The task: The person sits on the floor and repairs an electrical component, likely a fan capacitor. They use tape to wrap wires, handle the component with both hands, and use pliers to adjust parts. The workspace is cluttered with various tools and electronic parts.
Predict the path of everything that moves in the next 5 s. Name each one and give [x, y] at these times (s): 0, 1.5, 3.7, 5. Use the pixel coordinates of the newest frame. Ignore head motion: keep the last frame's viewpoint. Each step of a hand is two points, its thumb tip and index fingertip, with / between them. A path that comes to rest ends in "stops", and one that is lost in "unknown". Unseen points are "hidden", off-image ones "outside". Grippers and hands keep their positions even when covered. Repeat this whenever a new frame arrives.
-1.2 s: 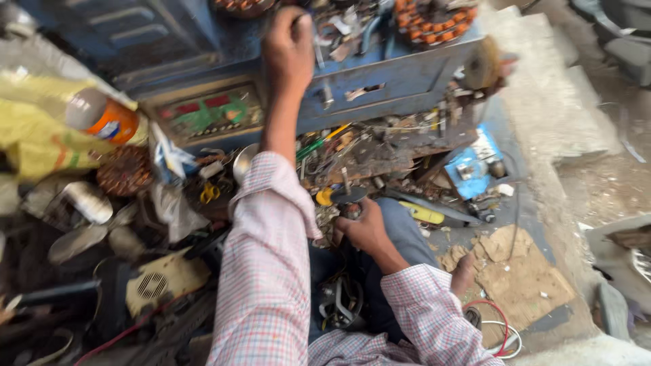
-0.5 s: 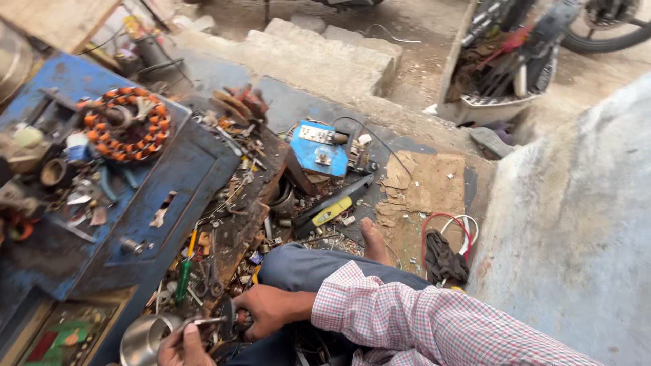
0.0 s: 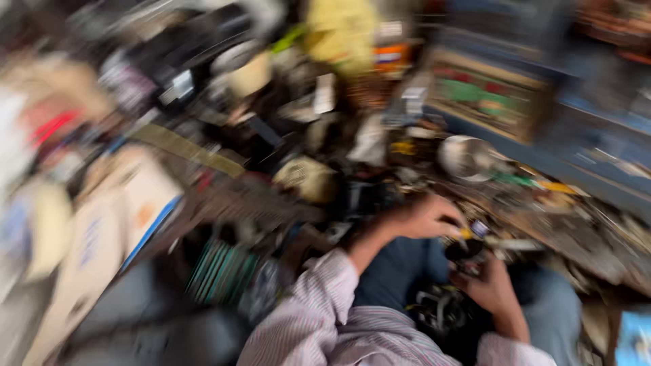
motor rotor with black disc and shaft: [468, 256] [515, 257] [493, 244] [486, 253]
left hand: [461, 234]/[466, 224] [524, 205]/[533, 193] [564, 126]/[564, 121] [493, 220]/[496, 218]
right hand: [446, 269]/[450, 251] [485, 246]/[498, 246] [471, 245]/[480, 238] [455, 267]/[466, 254]

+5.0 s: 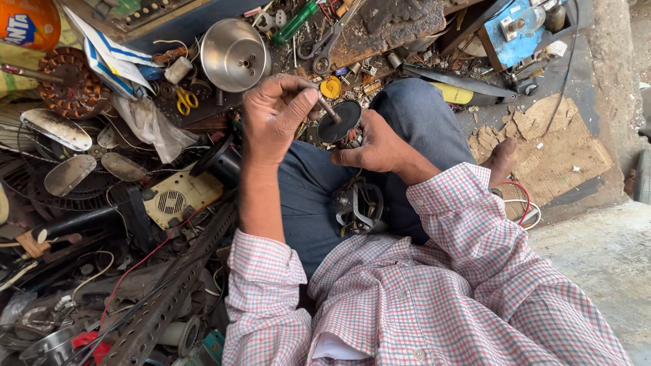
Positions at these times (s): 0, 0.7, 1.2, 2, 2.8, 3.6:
motor rotor with black disc and shaft: [342, 125] [338, 136] [342, 147] [348, 185] [338, 167] [342, 172]
left hand: [312, 95]/[313, 89] [311, 124]/[317, 114] [321, 140]/[326, 126] [329, 184]/[327, 174] [318, 164]/[318, 155] [328, 167]/[338, 145]
right hand: [336, 160]/[332, 138] [340, 168]/[332, 142] [343, 179]/[333, 145] [362, 222]/[351, 207] [348, 194]/[343, 180] [346, 203]/[342, 189]

